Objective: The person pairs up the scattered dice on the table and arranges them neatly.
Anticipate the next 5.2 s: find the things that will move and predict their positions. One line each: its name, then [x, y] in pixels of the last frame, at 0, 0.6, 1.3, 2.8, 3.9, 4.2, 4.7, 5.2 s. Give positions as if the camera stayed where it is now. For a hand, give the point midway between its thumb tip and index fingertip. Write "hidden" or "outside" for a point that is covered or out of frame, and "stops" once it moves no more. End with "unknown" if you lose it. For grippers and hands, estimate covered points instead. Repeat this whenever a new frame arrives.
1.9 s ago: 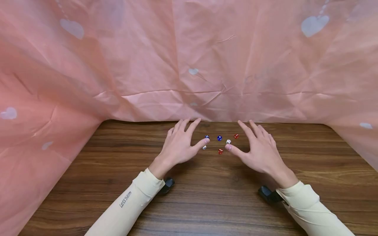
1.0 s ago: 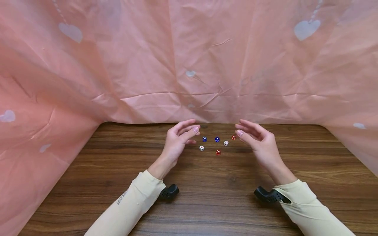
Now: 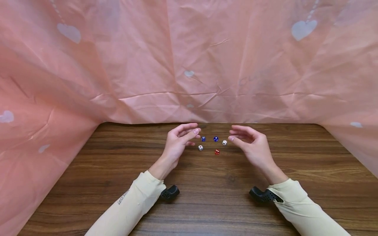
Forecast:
red die: hidden [232, 137] [232, 137] [231, 138] [239, 143] [238, 152] [234, 169] [233, 177]
right hand: [233, 132] [239, 132] [240, 135] [235, 137] [242, 144] [240, 153] [236, 171] [235, 179]

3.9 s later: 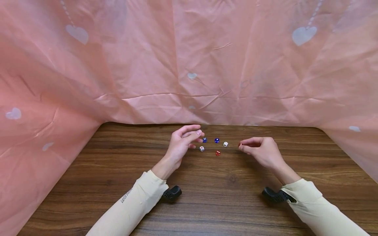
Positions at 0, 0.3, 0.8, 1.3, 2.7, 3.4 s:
red die: [240, 145] [239, 153] [235, 170] [234, 178] stops
left hand: [204, 129] [204, 129] [204, 129] [204, 130] [210, 141] [220, 153]
right hand: [242, 145] [241, 154] [237, 171] [236, 180] stops

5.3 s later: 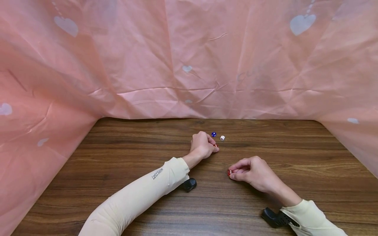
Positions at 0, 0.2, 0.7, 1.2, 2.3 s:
red die: [216, 146] [216, 146] [217, 148] [220, 164] hidden
left hand: [221, 148] [221, 148] [221, 151] [224, 166] unknown

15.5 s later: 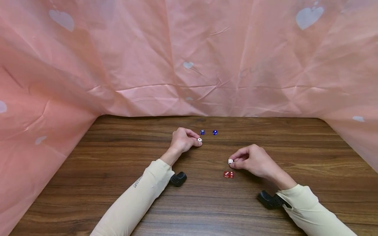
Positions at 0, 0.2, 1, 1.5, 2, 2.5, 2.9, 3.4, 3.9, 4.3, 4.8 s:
white die: [200, 140] [200, 140] [214, 149] [222, 157] [224, 160] stops
left hand: [204, 141] [204, 141] [218, 150] [226, 159] [229, 161] stops

